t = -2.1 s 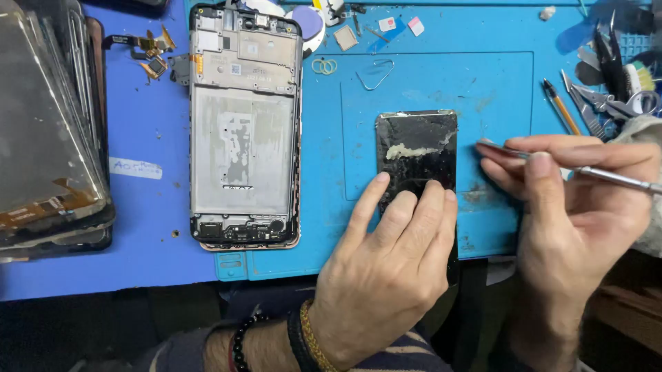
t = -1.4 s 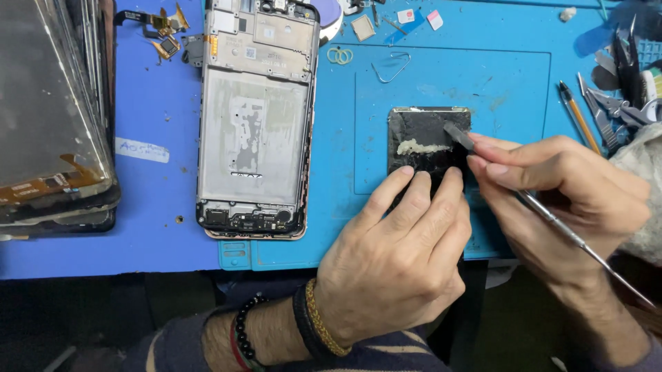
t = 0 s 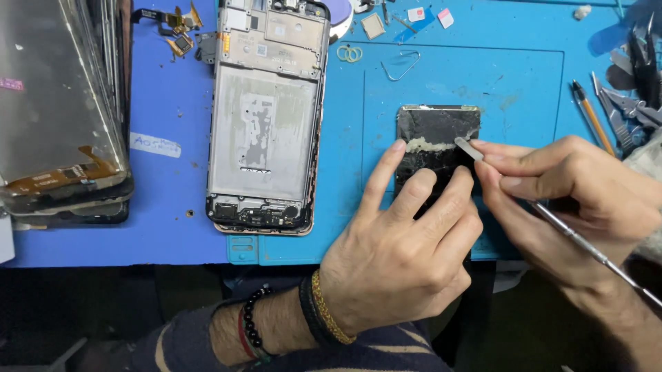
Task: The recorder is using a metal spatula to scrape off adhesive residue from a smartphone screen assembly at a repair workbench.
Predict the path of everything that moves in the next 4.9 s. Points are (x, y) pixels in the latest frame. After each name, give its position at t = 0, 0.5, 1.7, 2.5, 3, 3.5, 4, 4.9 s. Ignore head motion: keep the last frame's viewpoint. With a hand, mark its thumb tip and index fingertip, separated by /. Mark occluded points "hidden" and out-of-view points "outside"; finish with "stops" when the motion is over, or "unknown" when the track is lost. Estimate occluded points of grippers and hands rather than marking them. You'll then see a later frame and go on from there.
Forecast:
metal spatula: (561, 226) (542, 223) (548, 233) (547, 248) (547, 241) (545, 243) (542, 238) (551, 238)
black phone screen assembly: (434, 187) (430, 190) (432, 196) (423, 192) stops
left hand: (462, 259)/(455, 219) (458, 235)/(460, 197) (449, 254)/(459, 200) (446, 263)/(445, 205) (450, 274)/(449, 207) (443, 267)/(448, 205) stops
right hand: (481, 163)/(512, 180) (475, 181)/(502, 185) (478, 191)/(509, 198) (461, 180)/(494, 195) (465, 177)/(494, 188) (467, 183)/(498, 199) (461, 174)/(488, 186) (469, 179)/(498, 190)

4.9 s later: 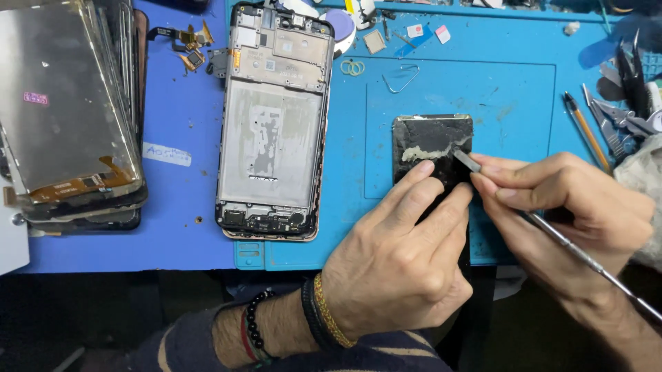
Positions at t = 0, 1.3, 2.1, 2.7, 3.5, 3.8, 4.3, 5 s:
metal spatula: (561, 239) (545, 232) (538, 251) (540, 239) (553, 241) (543, 241) (548, 241) (545, 254)
black phone screen assembly: (431, 195) (432, 200) (425, 199) stops
left hand: (455, 268)/(454, 208) (450, 250)/(459, 208) (446, 272)/(452, 213) (442, 269)/(451, 212) (442, 272)/(450, 215) (444, 269)/(452, 215) stops
right hand: (479, 181)/(508, 192) (475, 181)/(503, 188) (458, 187)/(488, 199) (460, 174)/(484, 184) (477, 178)/(507, 197) (461, 174)/(484, 184) (467, 170)/(496, 185) (466, 190)/(490, 197)

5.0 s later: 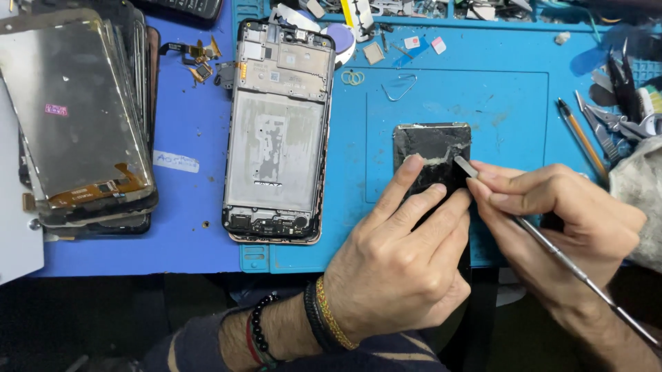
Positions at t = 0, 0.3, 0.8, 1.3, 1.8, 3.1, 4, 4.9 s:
metal spatula: (555, 254) (559, 255) (571, 238) (555, 224) (558, 241) (553, 245) (551, 240) (547, 244)
left hand: (454, 269)/(461, 210) (454, 266)/(458, 210) (460, 275)/(471, 208) (455, 240)/(463, 210) (454, 243)/(460, 213) (453, 276)/(467, 221) (442, 267)/(455, 215) (446, 274)/(456, 213)
right hand: (474, 190)/(498, 197) (477, 191)/(502, 197) (494, 179)/(515, 186) (485, 180)/(508, 186) (492, 196)/(521, 202) (476, 185)/(500, 194) (464, 173)/(489, 182) (469, 185)/(496, 196)

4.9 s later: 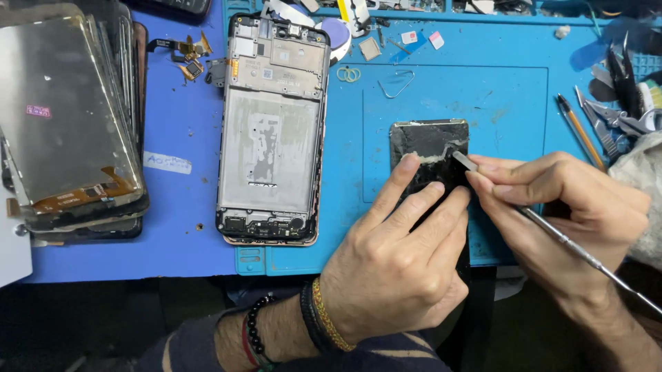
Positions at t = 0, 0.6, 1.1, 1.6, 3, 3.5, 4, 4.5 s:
right hand: (475, 175)/(505, 186) (473, 172)/(505, 185) (476, 179)/(505, 192) (481, 178)/(518, 197) (477, 175)/(514, 193) (479, 178)/(508, 186) (479, 179)/(507, 191) (478, 166)/(505, 179)

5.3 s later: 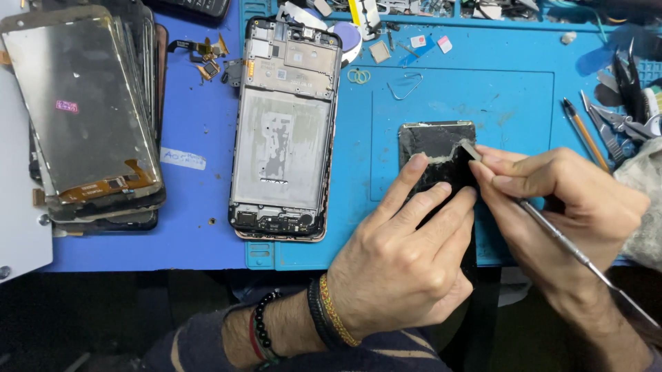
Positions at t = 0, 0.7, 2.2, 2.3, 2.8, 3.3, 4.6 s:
metal spatula: (555, 234) (550, 242) (550, 244) (548, 239) (549, 243) (538, 250) (561, 246)
right hand: (478, 167)/(504, 179) (473, 169)/(495, 178) (477, 167)/(500, 181) (475, 161)/(503, 174) (480, 160)/(504, 177) (471, 175)/(490, 181) (480, 171)/(503, 180)

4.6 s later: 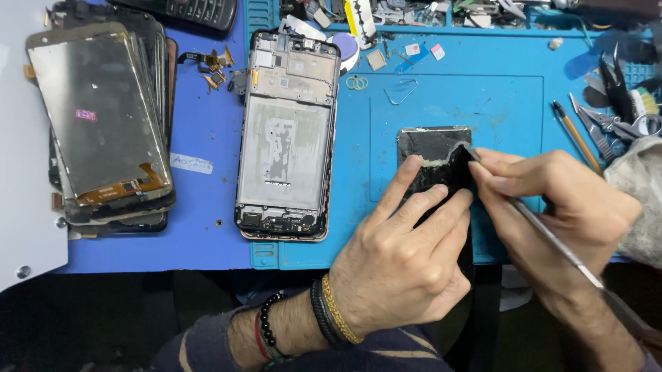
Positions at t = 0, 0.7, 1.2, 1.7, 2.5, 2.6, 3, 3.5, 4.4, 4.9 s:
metal spatula: (555, 241) (591, 215) (610, 224) (615, 240) (592, 260) (587, 253) (551, 230) (560, 242) (559, 230) (552, 225)
black phone screen assembly: (434, 203) (439, 203) (445, 203) (451, 199) (439, 192) (436, 192) (439, 191) (441, 194) (445, 193) (439, 198)
left hand: (456, 268)/(461, 212) (462, 253)/(469, 214) (480, 255)/(474, 218) (492, 259)/(474, 178) (459, 244)/(467, 180) (455, 243)/(460, 182) (457, 243)/(468, 177) (458, 249)/(466, 186) (456, 248)/(473, 176) (453, 244)/(464, 178)
right hand: (476, 171)/(499, 179) (521, 186)/(554, 186) (547, 188)/(589, 181) (527, 173)/(567, 186) (525, 173)/(536, 208) (511, 176)/(546, 199) (487, 153)/(515, 174) (494, 163)/(521, 189) (501, 170)/(525, 183) (489, 158)/(517, 176)

